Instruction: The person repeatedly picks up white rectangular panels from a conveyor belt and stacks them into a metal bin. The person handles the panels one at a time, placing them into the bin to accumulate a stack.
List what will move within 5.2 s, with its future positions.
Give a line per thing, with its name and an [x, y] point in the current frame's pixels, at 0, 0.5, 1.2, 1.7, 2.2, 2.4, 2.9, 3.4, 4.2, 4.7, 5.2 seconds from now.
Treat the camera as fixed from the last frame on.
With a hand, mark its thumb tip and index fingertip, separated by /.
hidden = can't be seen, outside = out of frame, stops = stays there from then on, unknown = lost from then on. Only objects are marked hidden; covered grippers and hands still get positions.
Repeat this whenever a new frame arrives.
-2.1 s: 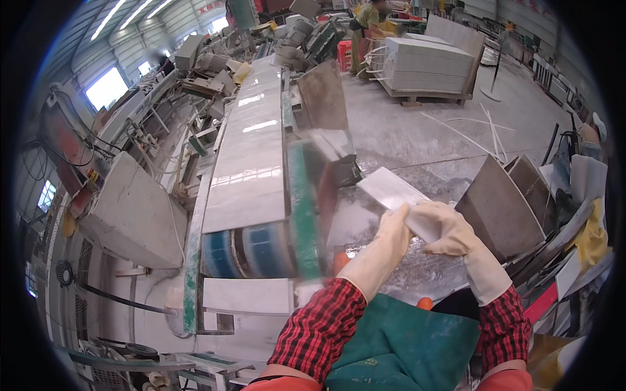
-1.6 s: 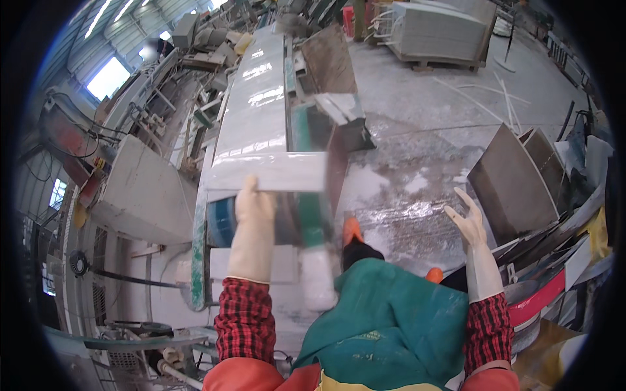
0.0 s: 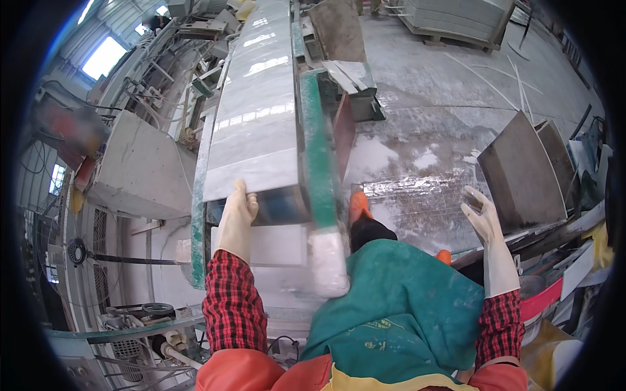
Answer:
white rectangular stone panel: [578, 270] [578, 270] [578, 270] [578, 270] [578, 270] [578, 270] [578, 270] [578, 270] [570, 278] [570, 221] [457, 187]
left hand: [240, 178]/[246, 185] [246, 182]/[256, 185] [351, 180]/[350, 161] [347, 180]/[348, 164] [350, 179]/[350, 168] [350, 180]/[350, 168] [350, 178]/[350, 168] [350, 178]/[350, 166] [351, 175]/[351, 164] [354, 171]/[352, 160] [448, 176]/[450, 180]
right hand: [464, 207]/[466, 187] [481, 195]/[486, 179] [558, 261]/[566, 262] [560, 265]/[568, 267] [558, 268]/[566, 268] [558, 269]/[565, 269] [555, 270]/[564, 270] [552, 273]/[563, 278] [546, 283]/[559, 283] [568, 223]/[570, 217] [464, 228]/[467, 196]

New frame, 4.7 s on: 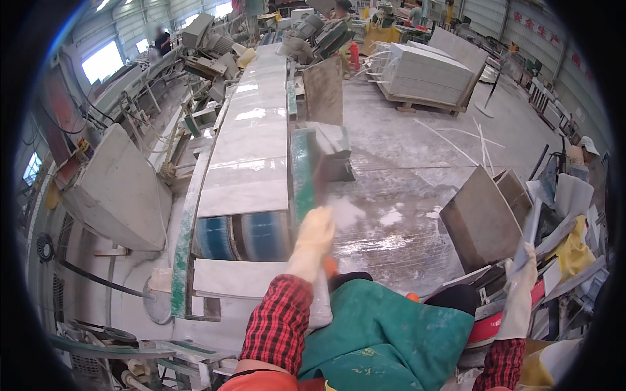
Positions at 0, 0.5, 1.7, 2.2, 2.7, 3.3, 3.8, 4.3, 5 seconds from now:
white rectangular stone panel: [526, 242] [417, 232] [242, 223] [242, 222] [243, 217] stops
left hand: [336, 219]/[335, 210] [415, 224]/[416, 228] [238, 231]/[232, 229] [235, 230]/[229, 228] [235, 227]/[228, 226] [236, 226]/[238, 227] [236, 223]/[245, 226] [237, 222]/[244, 221] [235, 220]/[243, 230]
right hand: [526, 247]/[528, 243] [431, 265]/[432, 239] [445, 244]/[452, 230] [448, 245]/[453, 231] [449, 245]/[455, 231] [444, 244]/[449, 230] [440, 246]/[444, 232] [435, 248]/[438, 233] [473, 239]/[478, 228]

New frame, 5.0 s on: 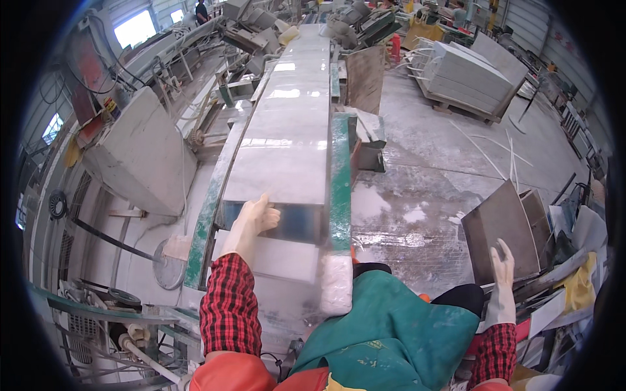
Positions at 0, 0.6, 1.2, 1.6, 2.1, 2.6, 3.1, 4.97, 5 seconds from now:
white rectangular stone panel: [275, 189] [284, 171] stops
white rectangular stone panel: [548, 312] [548, 312] [548, 312] [548, 312] [548, 312] [548, 312] [543, 315] [481, 240] [483, 239]
left hand: [263, 194]/[271, 206] [368, 213]/[366, 200] [368, 214]/[367, 208] [365, 215]/[366, 209] [368, 214]/[363, 215] [368, 214]/[364, 215] [369, 214]/[365, 216] [363, 217]/[363, 211] [362, 216]/[363, 211]
right hand: [494, 250]/[500, 241] [520, 317]/[531, 316] [528, 314]/[534, 318] [525, 314]/[536, 316] [521, 316]/[534, 316] [519, 317]/[531, 317] [516, 318]/[529, 319] [475, 241]/[467, 245] [476, 241]/[467, 244]

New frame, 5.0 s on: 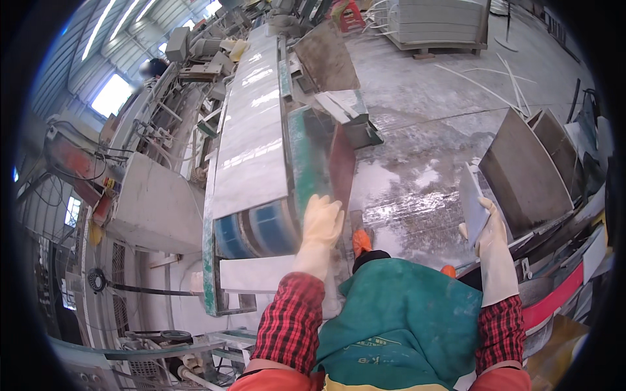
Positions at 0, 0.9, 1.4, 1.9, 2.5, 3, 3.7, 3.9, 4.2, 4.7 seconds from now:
white rectangular stone panel: [473, 205] [472, 217] [467, 186] [412, 179] [249, 221] [253, 213] [251, 211] [250, 213] [245, 207] [245, 207]
left hand: [340, 211]/[339, 205] [340, 212]/[338, 206] [406, 201]/[404, 183] [398, 175]/[400, 172] [238, 230]/[243, 225] [244, 221]/[246, 218] [247, 222]/[254, 223] [251, 223]/[255, 222] [309, 209]/[302, 193] [328, 215]/[323, 195]
right hand: [481, 199]/[474, 202] [481, 201]/[476, 207] [464, 212]/[463, 193] [452, 224]/[461, 190] [461, 205]/[465, 184] [459, 203]/[463, 184] [460, 201]/[463, 183] [477, 200]/[481, 182] [557, 230]/[569, 218] [562, 277]/[568, 280]

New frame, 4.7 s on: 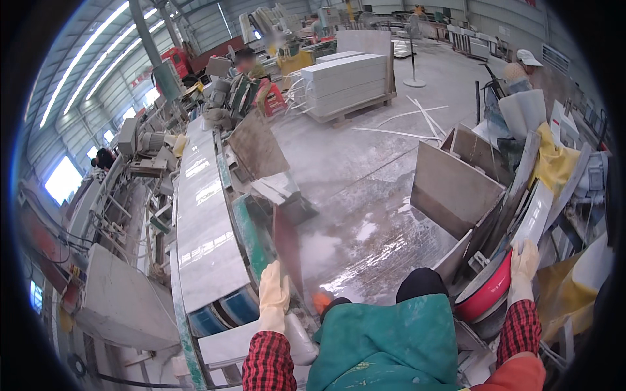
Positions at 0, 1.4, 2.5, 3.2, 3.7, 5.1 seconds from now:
white rectangular stone panel: [532, 221] [532, 221] [532, 221] [533, 227] [474, 199] [370, 208]
left hand: [286, 277]/[278, 261] [286, 275]/[282, 263] [291, 272]/[285, 261] [289, 272]/[285, 262] [289, 272]/[285, 262] [370, 207]/[374, 203]
right hand: [520, 244]/[528, 243] [511, 245]/[521, 236] [511, 248]/[520, 236] [515, 247]/[530, 237] [484, 193]/[481, 193] [393, 251]/[386, 222]

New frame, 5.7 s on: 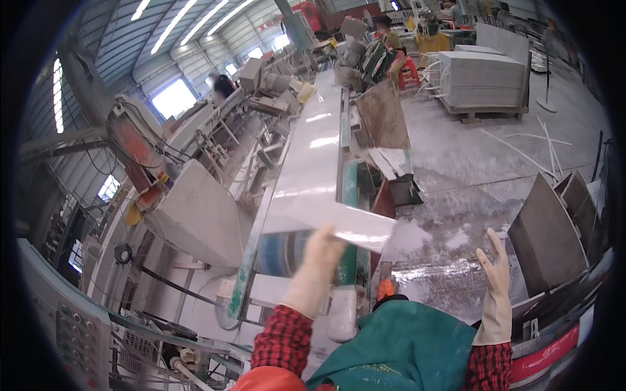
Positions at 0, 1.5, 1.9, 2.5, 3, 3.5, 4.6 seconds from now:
white rectangular stone panel: [342, 223] [296, 240] [297, 241] [298, 236] stops
left hand: [332, 222]/[337, 214] [289, 241]/[295, 241] [290, 245]/[293, 251] [320, 244]/[323, 243] [374, 253]/[379, 244] [374, 253]/[377, 249] [375, 252]/[377, 250]
right hand: [479, 253]/[490, 231] [471, 260]/[477, 244] [469, 263]/[475, 246] [573, 291]/[584, 283] [573, 323]/[579, 325] [570, 328]/[581, 324] [565, 331]/[575, 329]

